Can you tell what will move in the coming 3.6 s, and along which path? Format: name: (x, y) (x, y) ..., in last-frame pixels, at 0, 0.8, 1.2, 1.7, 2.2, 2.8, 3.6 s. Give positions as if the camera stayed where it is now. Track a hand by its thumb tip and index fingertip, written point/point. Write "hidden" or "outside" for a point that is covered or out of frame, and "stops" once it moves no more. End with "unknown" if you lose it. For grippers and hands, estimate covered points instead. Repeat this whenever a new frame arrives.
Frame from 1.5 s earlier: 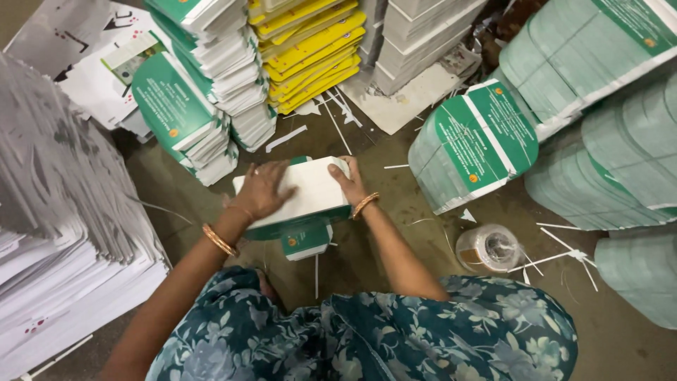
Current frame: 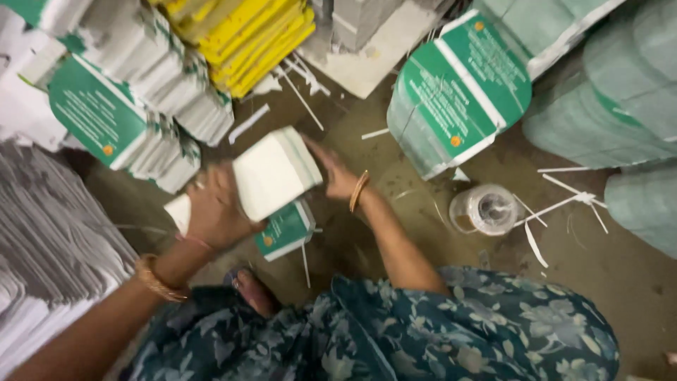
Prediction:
stack of green and white printed cards: (254, 182) (327, 169) (319, 183) (318, 180) (311, 176) (310, 180) (291, 199)
stack of green and white printed cards: (98, 112) (98, 112) (98, 112) (98, 112) (98, 112) (98, 112) (10, 172)
left hand: (262, 225)/(228, 166) (287, 171)/(262, 160) (229, 227)/(224, 222) (250, 217)/(255, 215) (245, 204)/(259, 209) (233, 217)/(254, 217) (51, 172)/(89, 167)
right hand: (304, 197)/(305, 137) (352, 148)/(334, 148) (327, 162)/(321, 168) (321, 161)/(325, 162) (319, 157)/(317, 159) (324, 151)/(319, 157) (191, 146)/(199, 137)

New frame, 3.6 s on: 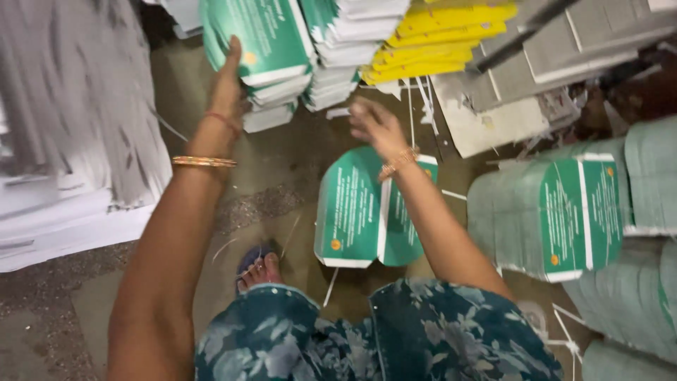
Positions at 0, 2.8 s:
stack of green and white printed cards: (260, 38) (365, 192)
right hand: (359, 109)/(358, 101) (385, 232)/(394, 178)

